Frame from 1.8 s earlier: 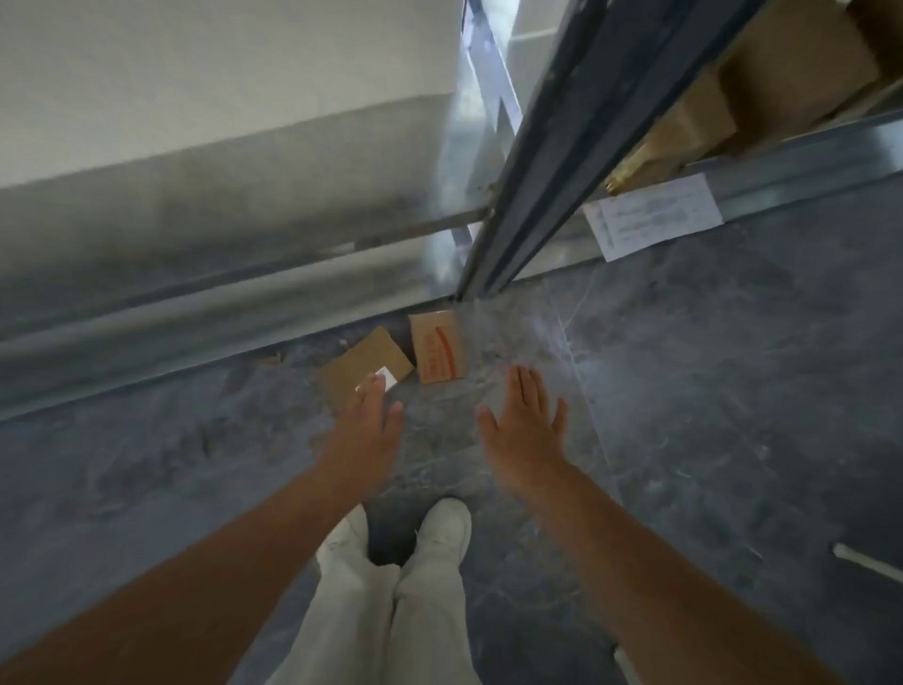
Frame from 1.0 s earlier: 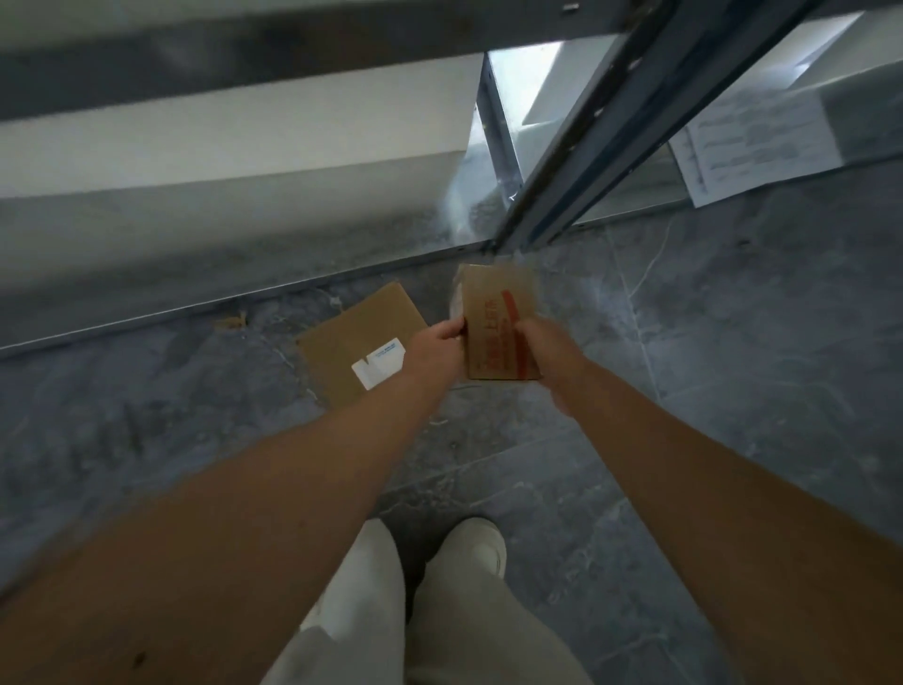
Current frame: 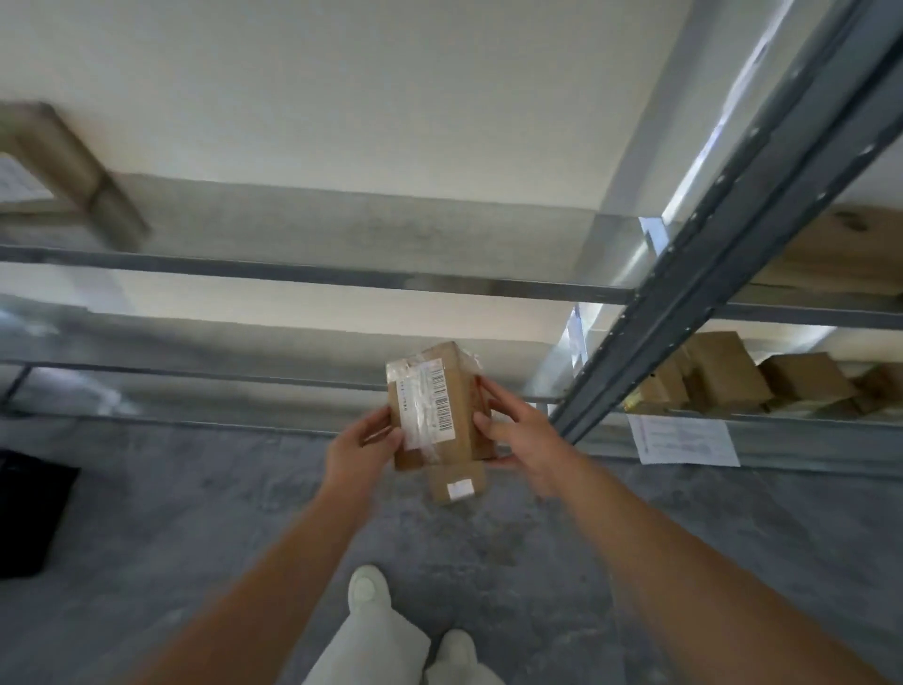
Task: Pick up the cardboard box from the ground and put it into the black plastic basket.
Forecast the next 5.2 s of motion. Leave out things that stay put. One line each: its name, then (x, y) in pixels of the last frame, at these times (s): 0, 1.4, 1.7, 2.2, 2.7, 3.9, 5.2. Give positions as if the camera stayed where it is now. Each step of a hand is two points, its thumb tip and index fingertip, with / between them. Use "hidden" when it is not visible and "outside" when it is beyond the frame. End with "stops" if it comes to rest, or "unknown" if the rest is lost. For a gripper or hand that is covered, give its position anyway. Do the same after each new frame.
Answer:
small taped cardboard box with red print: (437, 405) outside outside outside outside outside outside
left hand: (393, 437)/(386, 410) outside outside outside outside outside outside
right hand: (469, 415)/(479, 372) outside outside outside outside outside outside

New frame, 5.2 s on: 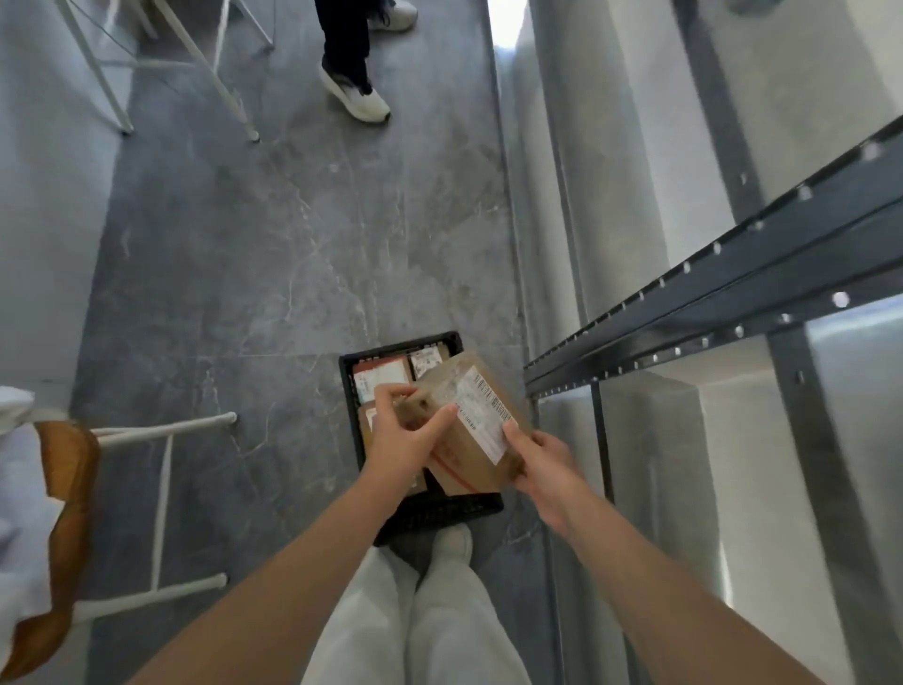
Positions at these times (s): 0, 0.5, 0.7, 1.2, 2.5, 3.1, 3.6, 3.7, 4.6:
small taped cardboard box with red print: (463, 424) (452, 453) (449, 433) (444, 425) outside hidden hidden hidden hidden
left hand: (454, 412)/(421, 399) (420, 461)/(413, 470) (423, 446)/(419, 451) (421, 434)/(419, 432) unknown
right hand: (499, 433)/(498, 437) (455, 459)/(462, 432) (456, 436)/(463, 410) (449, 432)/(466, 403) unknown

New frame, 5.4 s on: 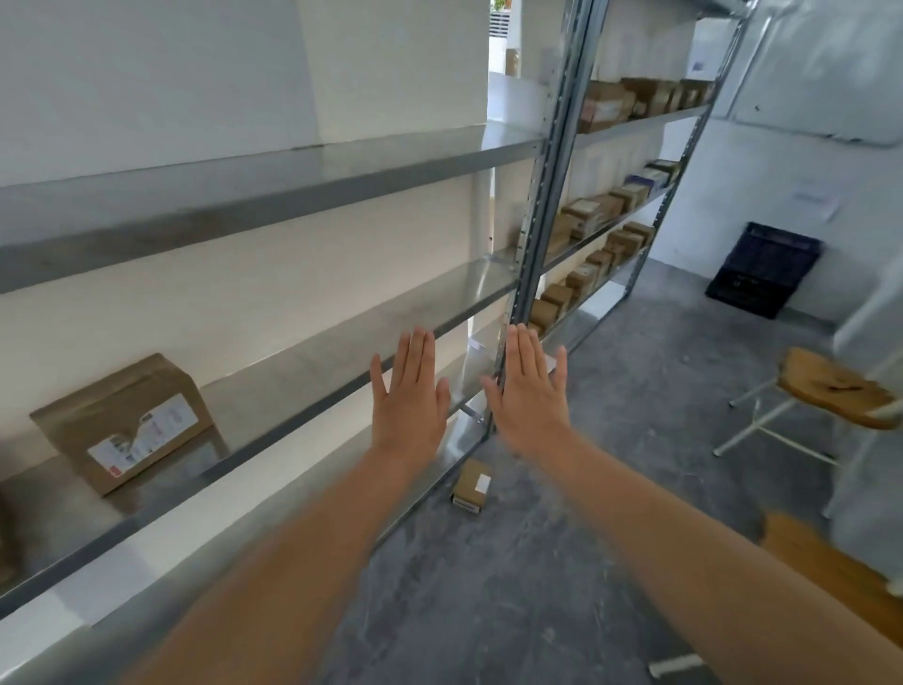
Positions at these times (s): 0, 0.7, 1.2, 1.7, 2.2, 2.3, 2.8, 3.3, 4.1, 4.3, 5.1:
cardboard box with white labels and purple-printed tape: (473, 486) (473, 486) (473, 486) (473, 486) (473, 486) (473, 486) (473, 486) (473, 486) (473, 486) (472, 486) (440, 442)
left hand: (438, 375)/(422, 330) (480, 344)/(472, 307) (576, 310)/(565, 273) (606, 322)/(588, 299) (536, 275)/(517, 270) (512, 276)/(496, 262) (462, 302)/(443, 284) (504, 398)/(482, 408) (480, 501)/(476, 507) (471, 497)/(467, 505) (449, 472)/(447, 468)
right hand: (488, 368)/(518, 324) (533, 340)/(563, 307) (595, 306)/(618, 274) (615, 316)/(633, 290) (539, 277)/(547, 254) (525, 273)/(532, 250) (484, 301)/(474, 285) (506, 382)/(490, 377) (486, 466)/(485, 470) (478, 468)/(478, 471) (433, 389)/(436, 404)

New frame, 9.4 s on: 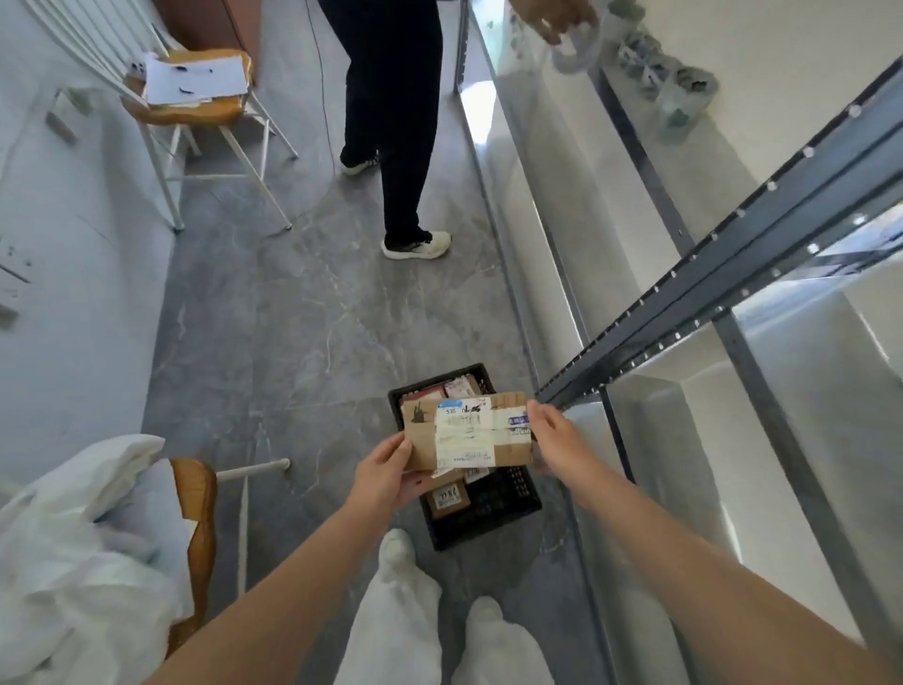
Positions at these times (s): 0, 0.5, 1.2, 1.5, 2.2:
cardboard box with white labels and purple-printed tape: (467, 432) (468, 484) (491, 488) stops
left hand: (408, 448)/(415, 439) (425, 495)/(432, 492) (472, 493)/(471, 498) (472, 483)/(473, 500) (463, 479)/(469, 490)
right hand: (524, 409)/(514, 410) (505, 476)/(491, 456) (517, 482)/(512, 474) (518, 481)/(515, 467) (511, 477)/(512, 471)

